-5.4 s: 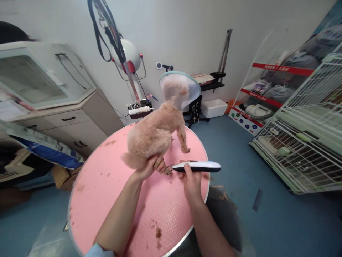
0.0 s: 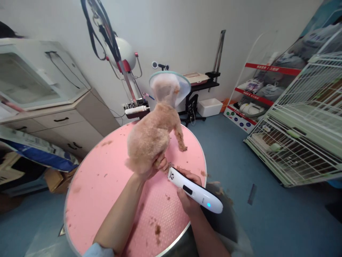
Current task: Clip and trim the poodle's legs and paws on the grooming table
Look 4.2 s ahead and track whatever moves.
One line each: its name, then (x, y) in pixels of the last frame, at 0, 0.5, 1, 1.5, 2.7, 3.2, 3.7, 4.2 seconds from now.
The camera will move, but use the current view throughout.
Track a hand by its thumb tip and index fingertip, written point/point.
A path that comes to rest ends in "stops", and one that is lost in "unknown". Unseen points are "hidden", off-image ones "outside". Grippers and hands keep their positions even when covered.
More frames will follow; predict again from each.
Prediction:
white and black electric pet clipper: (194, 191) (198, 174) (195, 178) (199, 168) (194, 171) (202, 174) (198, 171) (195, 171)
left hand: (161, 148)/(161, 157) (160, 149)/(160, 162) (165, 150)/(168, 153) (163, 153)/(158, 165) (165, 154)/(160, 161) (160, 154)/(157, 164) (156, 154)/(153, 166) (158, 154)/(153, 165)
right hand: (180, 186)/(187, 177) (188, 173)/(190, 168) (181, 172)/(187, 168) (192, 163)/(191, 161) (182, 166)/(184, 164) (187, 171)/(192, 164) stops

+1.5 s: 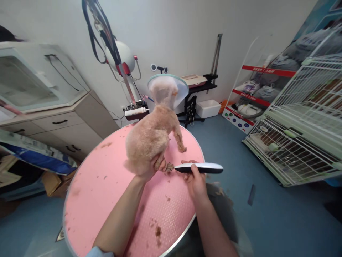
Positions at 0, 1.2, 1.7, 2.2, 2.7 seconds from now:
right hand: (191, 163)/(190, 162) (181, 167)/(183, 164) (187, 171)/(192, 164) stops

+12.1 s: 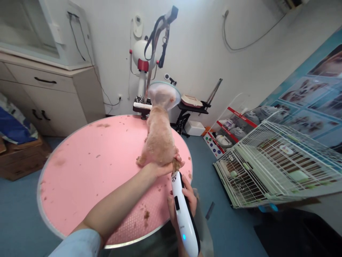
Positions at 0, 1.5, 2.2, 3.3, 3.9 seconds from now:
white and black electric pet clipper: (183, 213) hidden (168, 212) (164, 212) (171, 218)

